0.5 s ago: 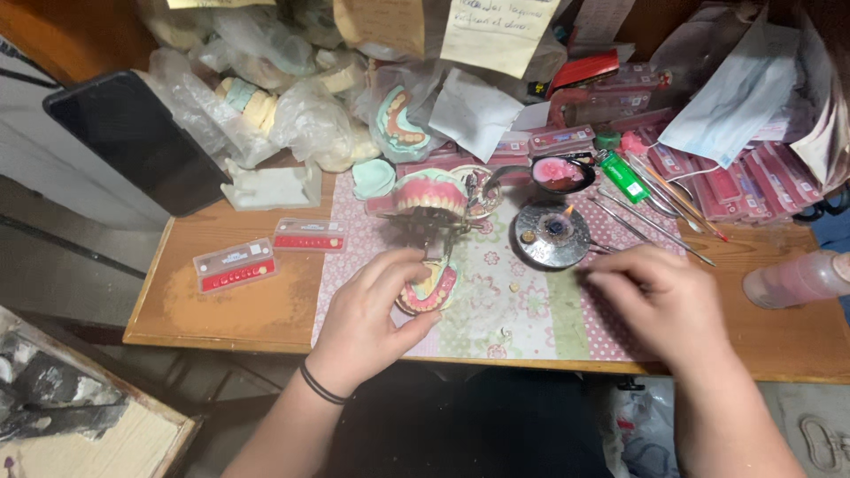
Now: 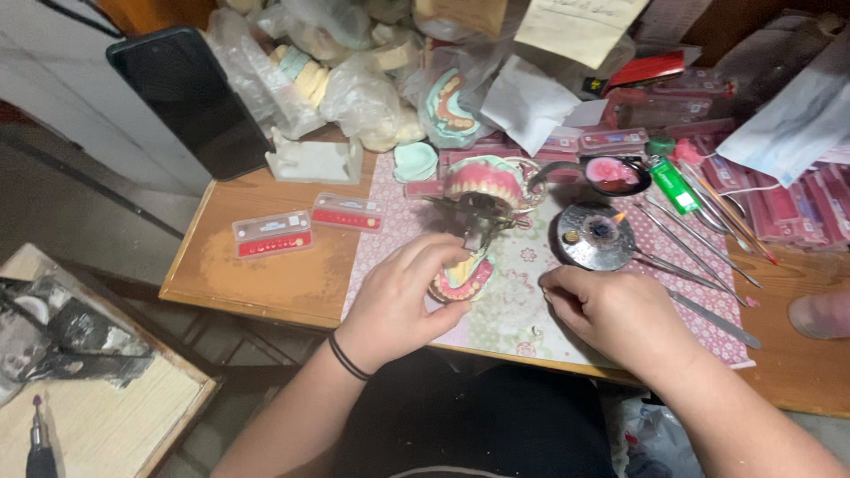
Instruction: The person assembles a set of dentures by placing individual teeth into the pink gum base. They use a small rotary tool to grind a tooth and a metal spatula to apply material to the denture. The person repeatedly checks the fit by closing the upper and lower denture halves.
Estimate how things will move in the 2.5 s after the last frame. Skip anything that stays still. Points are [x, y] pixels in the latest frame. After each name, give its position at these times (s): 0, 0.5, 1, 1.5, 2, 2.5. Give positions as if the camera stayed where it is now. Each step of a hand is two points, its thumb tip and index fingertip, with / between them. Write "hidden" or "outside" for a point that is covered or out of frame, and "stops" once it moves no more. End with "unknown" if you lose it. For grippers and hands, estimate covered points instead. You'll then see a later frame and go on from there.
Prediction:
small artificial tooth: [543, 289] [521, 286] [497, 283] [470, 279] stops
right hand: [555, 297]/[548, 283] [491, 287]/[489, 277] [483, 290]/[485, 287] [475, 279]/[471, 279] stops

